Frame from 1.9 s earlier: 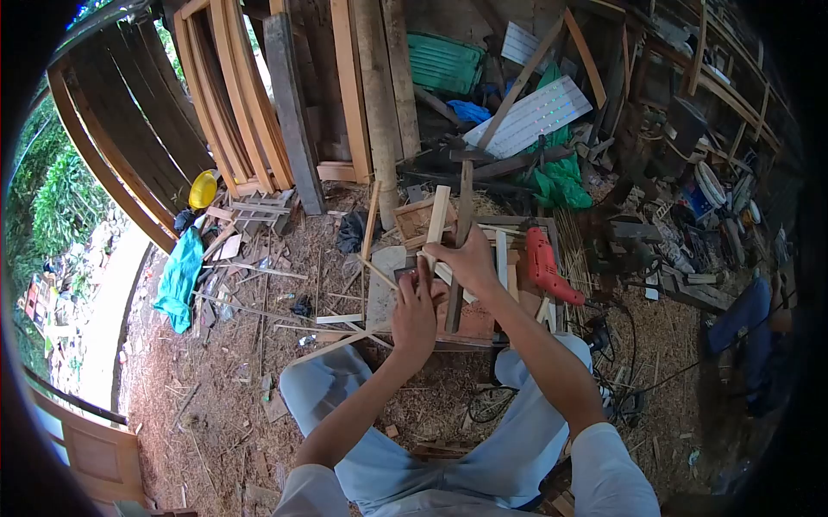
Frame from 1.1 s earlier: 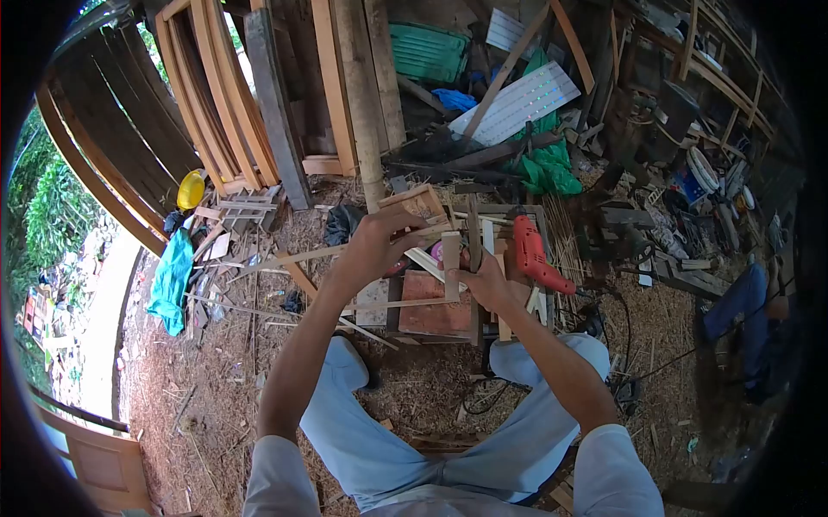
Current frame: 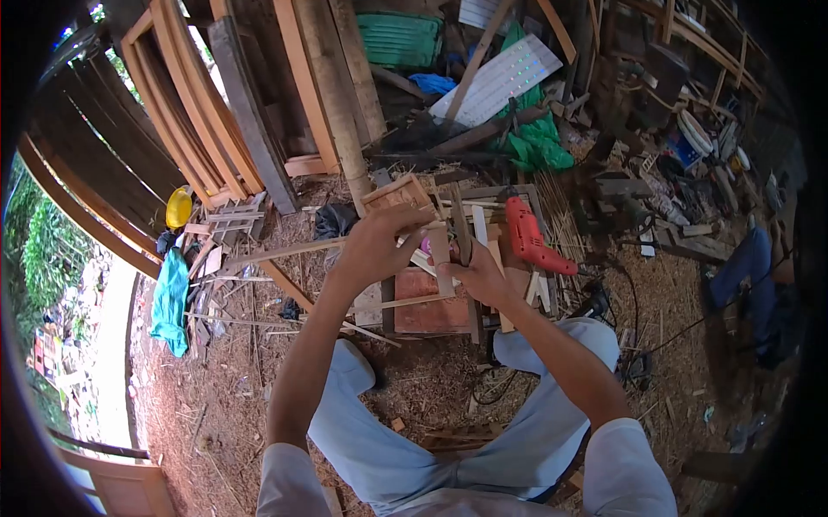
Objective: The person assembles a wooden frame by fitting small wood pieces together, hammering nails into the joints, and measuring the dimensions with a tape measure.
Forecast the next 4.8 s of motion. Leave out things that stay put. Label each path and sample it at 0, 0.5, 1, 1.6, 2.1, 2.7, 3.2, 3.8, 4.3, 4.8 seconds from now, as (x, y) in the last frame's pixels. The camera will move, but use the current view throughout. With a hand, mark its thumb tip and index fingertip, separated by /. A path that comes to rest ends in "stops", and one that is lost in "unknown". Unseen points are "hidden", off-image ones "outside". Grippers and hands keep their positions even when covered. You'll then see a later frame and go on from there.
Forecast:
wooden-handled hammer: (464, 252) (453, 248) (467, 219) (464, 214) (460, 216) (459, 214) (465, 236) (453, 199) (459, 202) (448, 207)
left hand: (425, 231)/(428, 215) (415, 234)/(412, 223) (410, 238)/(403, 225) (411, 237)/(408, 225) (410, 238)/(403, 228) (412, 237)/(405, 227) (415, 239)/(409, 228) (411, 232)/(405, 220) (415, 240)/(411, 227) (415, 240)/(410, 229)
right hand: (441, 262)/(448, 245) (431, 270)/(434, 246) (432, 241)/(443, 220) (425, 239)/(440, 222) (423, 239)/(442, 223) (425, 240)/(442, 224) (429, 228)/(441, 227) (425, 194)/(433, 191) (418, 195)/(420, 193) (416, 193)/(419, 189)

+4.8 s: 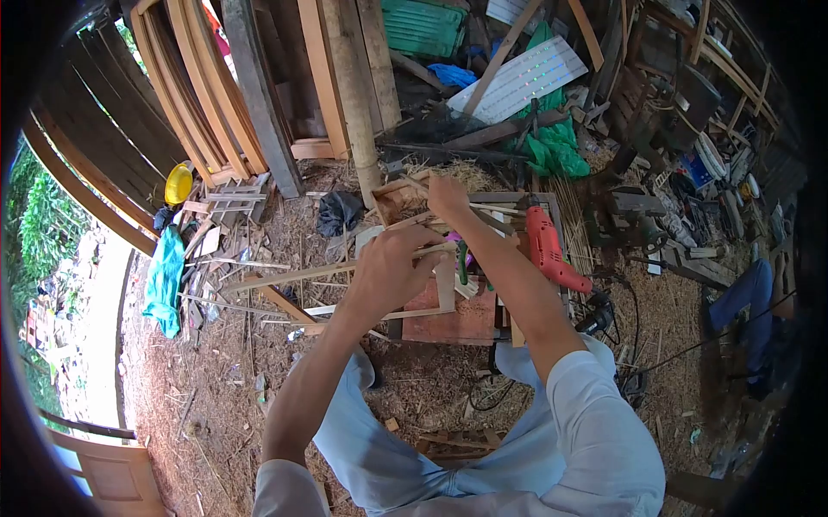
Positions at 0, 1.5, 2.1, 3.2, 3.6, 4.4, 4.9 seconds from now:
wooden-handled hammer: (466, 209) (471, 193) (476, 215) (457, 236) (505, 234) (505, 254) (496, 260)
left hand: (441, 253)/(435, 238) (442, 254)/(436, 240) (434, 253)/(436, 243) (432, 251)/(435, 242) (437, 255)/(430, 241) (427, 263)/(433, 249) (428, 262)/(435, 247)
right hand: (434, 191)/(436, 187) (424, 180)/(430, 181) (463, 230)/(466, 224) (449, 244)/(456, 230) (509, 243)/(517, 229) (512, 268)/(521, 252) (504, 275)/(513, 257)

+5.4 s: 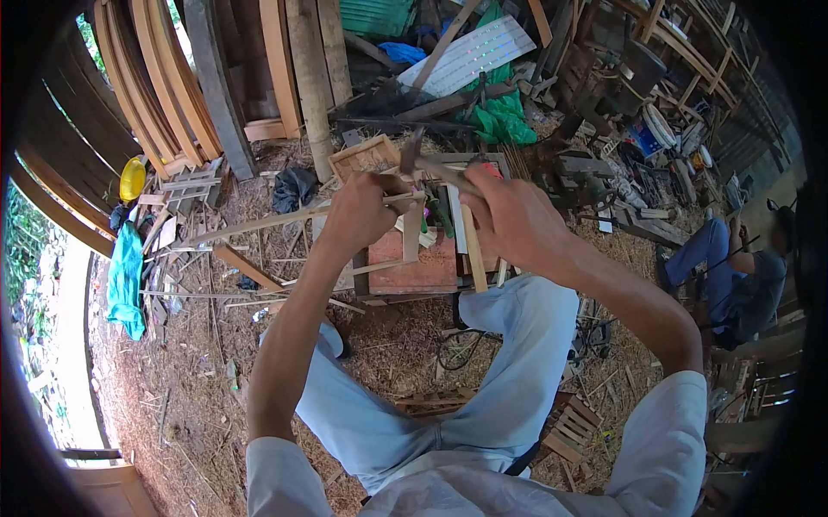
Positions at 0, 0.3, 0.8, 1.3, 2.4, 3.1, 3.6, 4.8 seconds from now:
rectangular wooden frame: (313, 246) (314, 246) (315, 244) (315, 242) (306, 112) (374, 142) (342, 166) (368, 187)
wooden-handled hammer: (459, 181) (461, 178) (465, 176) (472, 165) (453, 254) (470, 219) (462, 247) (483, 242)
left hand: (400, 202)/(400, 188) (405, 202)/(396, 187) (400, 201)/(399, 189) (398, 200)/(396, 188) (174, 69)/(188, 65) (368, 212)/(347, 182) (343, 229)/(329, 218) (350, 259)/(328, 236)
right hand: (466, 200)/(476, 181) (465, 201)/(472, 181) (465, 198)/(471, 179) (470, 195)/(479, 177) (437, 197)/(429, 189) (489, 159)/(470, 157) (457, 193)/(452, 189) (450, 215)/(452, 212)

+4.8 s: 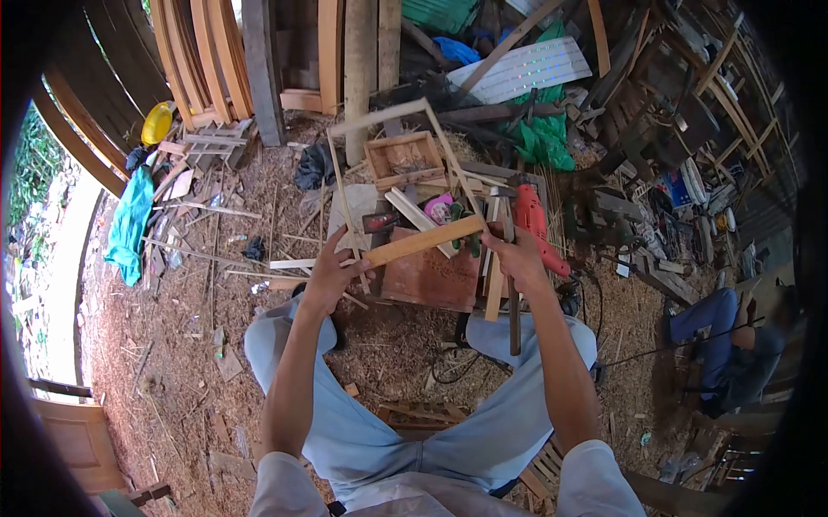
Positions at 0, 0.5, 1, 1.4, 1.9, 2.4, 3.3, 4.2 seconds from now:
rectangular wooden frame: (404, 185) (428, 106) (429, 103) (424, 95) (423, 94) (424, 111) (428, 106) (337, 112)
wooden-handled hammer: (511, 269) (505, 252) (507, 249) (502, 245) (507, 249) (520, 254) (503, 257) (502, 258)
left hand: (370, 258)/(350, 227) (358, 219)/(341, 177) (355, 211)/(350, 185) (353, 207)/(350, 186) (327, 197)/(335, 178) (339, 204)/(342, 186) (342, 200)/(344, 186) (267, 205)/(268, 200)
right hand: (484, 233)/(486, 230) (486, 213)/(491, 214) (491, 208)/(496, 210) (502, 203)/(502, 199) (497, 210)/(497, 196) (512, 219)/(503, 197) (487, 213)/(491, 208) (492, 229)/(504, 199)

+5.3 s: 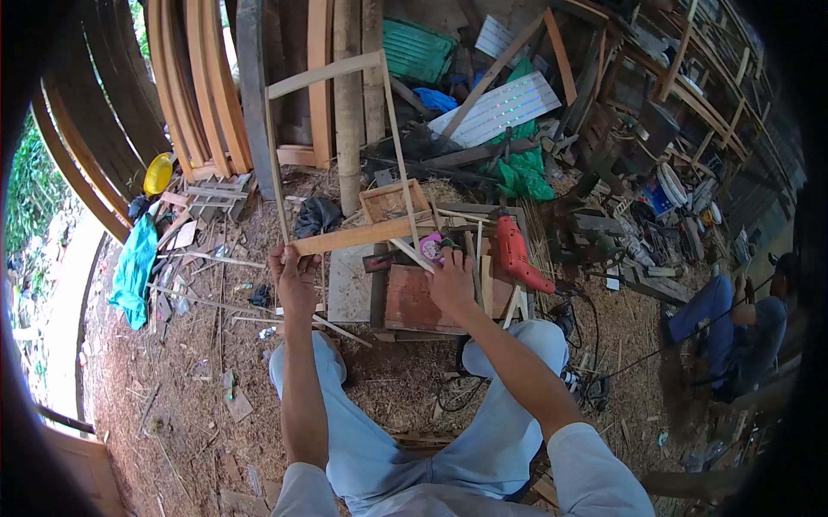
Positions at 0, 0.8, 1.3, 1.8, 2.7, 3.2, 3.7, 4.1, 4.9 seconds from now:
rectangular wooden frame: (340, 155) (381, 221) (377, 207) (387, 201) (411, 223) (459, 257) stops
wooden-handled hammer: (471, 265) (471, 265) (507, 238) (512, 258) (498, 256) stops
pale short wood strips: (414, 255) (485, 240) stops
left hand: (287, 245)/(285, 239) (297, 266)/(300, 263) (308, 264)/(310, 265) (324, 260)/(327, 256) (324, 254)/(328, 250) (379, 231)/(383, 232) stops
right hand: (427, 274)/(439, 262) (469, 303)/(485, 296) (505, 257)/(513, 254) (509, 269)/(521, 261) (516, 241)/(529, 230) (525, 261)/(523, 270) (523, 262)/(537, 267) (484, 270)/(487, 267) (489, 249)/(499, 243)

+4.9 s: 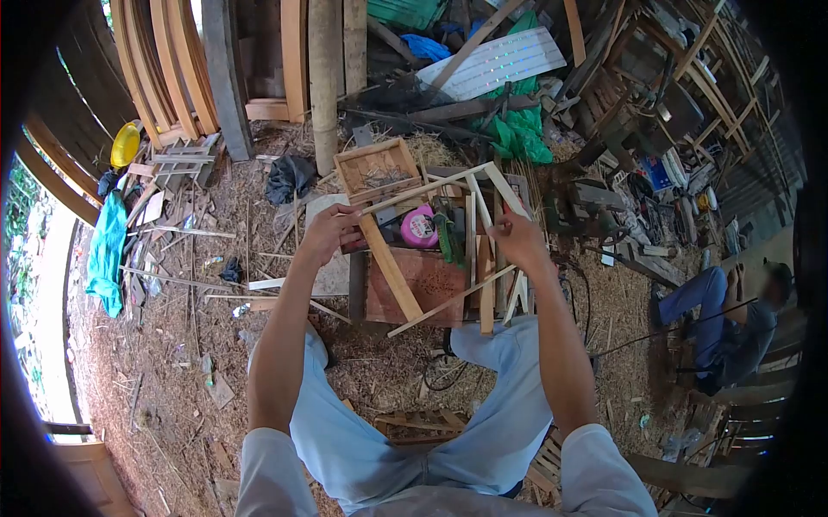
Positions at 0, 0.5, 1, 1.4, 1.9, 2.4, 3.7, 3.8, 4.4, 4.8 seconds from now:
rectangular wooden frame: (448, 240) (451, 241) (451, 241) (454, 241) (445, 212) (373, 137) (456, 239) stops
green-handled pliers: (448, 237) (445, 235) (447, 237) (443, 231) (531, 200) (477, 212) hidden hidden hidden hidden
left hand: (356, 208)/(359, 209) (355, 208)/(356, 206) (357, 209)/(356, 209) (362, 205)/(359, 207) (339, 191)/(341, 190) (271, 186)/(275, 182) (366, 230)/(364, 231) (365, 231)/(364, 233) (367, 245)/(362, 243) (369, 256)/(363, 251)
right hand: (490, 229)/(501, 221) (449, 234)/(453, 226) (449, 233)/(460, 224) (432, 241)/(461, 234) (534, 210)/(524, 191) (472, 224)/(493, 203) (504, 238)/(517, 259) (503, 243)/(519, 261) (449, 225)/(458, 216) (421, 234)/(431, 212)

